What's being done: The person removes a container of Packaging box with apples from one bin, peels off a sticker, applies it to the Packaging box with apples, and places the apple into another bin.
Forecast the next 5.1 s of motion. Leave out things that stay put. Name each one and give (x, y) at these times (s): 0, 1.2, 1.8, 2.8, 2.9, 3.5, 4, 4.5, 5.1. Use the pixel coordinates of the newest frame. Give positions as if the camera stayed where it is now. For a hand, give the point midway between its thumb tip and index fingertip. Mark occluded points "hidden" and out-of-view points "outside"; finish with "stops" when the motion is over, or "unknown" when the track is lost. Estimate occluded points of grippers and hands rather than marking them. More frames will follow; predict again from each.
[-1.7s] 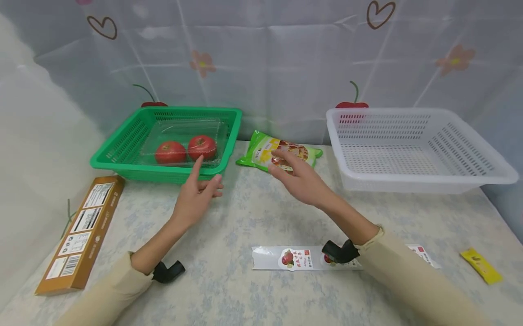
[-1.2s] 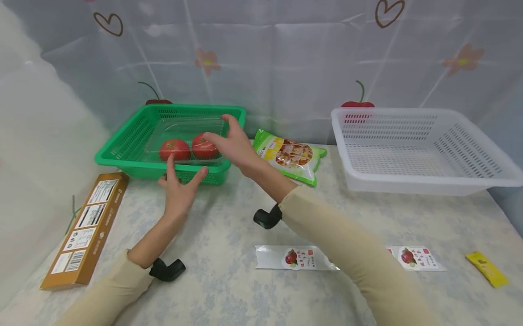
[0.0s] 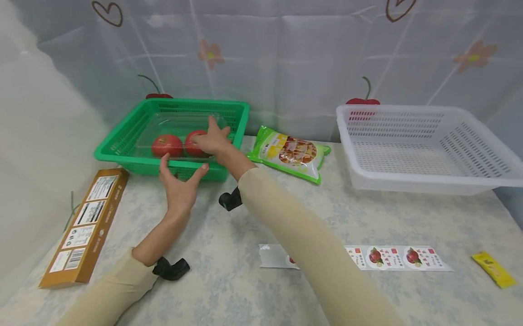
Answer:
clear plastic box with two red apples: (181, 136) (175, 136) (179, 133) (223, 130) (234, 133) (289, 163) (286, 189) stops
right hand: (204, 126) (205, 124) (209, 118) (274, 119) (287, 122) (343, 153) (339, 180) (335, 182) (333, 185)

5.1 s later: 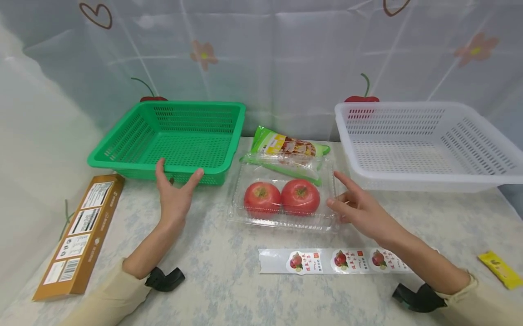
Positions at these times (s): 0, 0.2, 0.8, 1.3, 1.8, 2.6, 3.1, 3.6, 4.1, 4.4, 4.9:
white fruit label sticker: (304, 262) (304, 262) (304, 262) (304, 262) (304, 262) (298, 261) (298, 263) (301, 263) (306, 265) (311, 269) (327, 268)
left hand: (183, 162) (182, 164) (216, 185) (278, 254) (277, 259) (278, 263) stops
right hand: (333, 186) (332, 187) (335, 226) (304, 263) (297, 262) (294, 263) (292, 261) (301, 264) (309, 265) (317, 271) (334, 265)

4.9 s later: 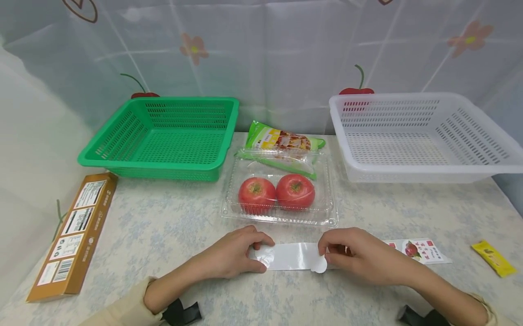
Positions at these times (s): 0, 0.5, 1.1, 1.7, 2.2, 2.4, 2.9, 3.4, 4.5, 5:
white fruit label sticker: (320, 263) (328, 261) (320, 217) (305, 194) (286, 179) (282, 179) (280, 186) (279, 185) (277, 190) (277, 190)
left hand: (271, 259) (270, 260) (272, 236) (247, 190) stops
right hand: (329, 259) (335, 256) (330, 218) (317, 193) (293, 176) (288, 176) (287, 183) (282, 186) (277, 190) (277, 189)

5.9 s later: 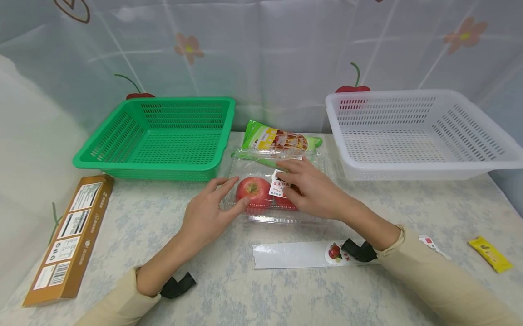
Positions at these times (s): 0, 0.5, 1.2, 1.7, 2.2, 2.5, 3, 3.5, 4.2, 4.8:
right hand: (281, 184) (280, 181) (279, 181) (287, 182) (286, 185) (284, 178) (296, 188) (287, 175) (288, 179) (284, 184)

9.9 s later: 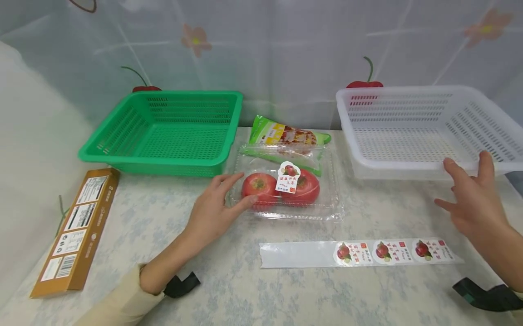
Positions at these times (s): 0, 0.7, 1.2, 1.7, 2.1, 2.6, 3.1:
clear plastic box with two red apples: (284, 182) (285, 182) (285, 182) (287, 176) (304, 155) (402, 105) (441, 100)
white fruit label sticker: (288, 177) (288, 177) (288, 178) (289, 170) (307, 148) (404, 94) (450, 83)
left hand: (252, 185) (247, 181) (242, 179) (236, 178) (247, 157) (334, 108) (396, 89)

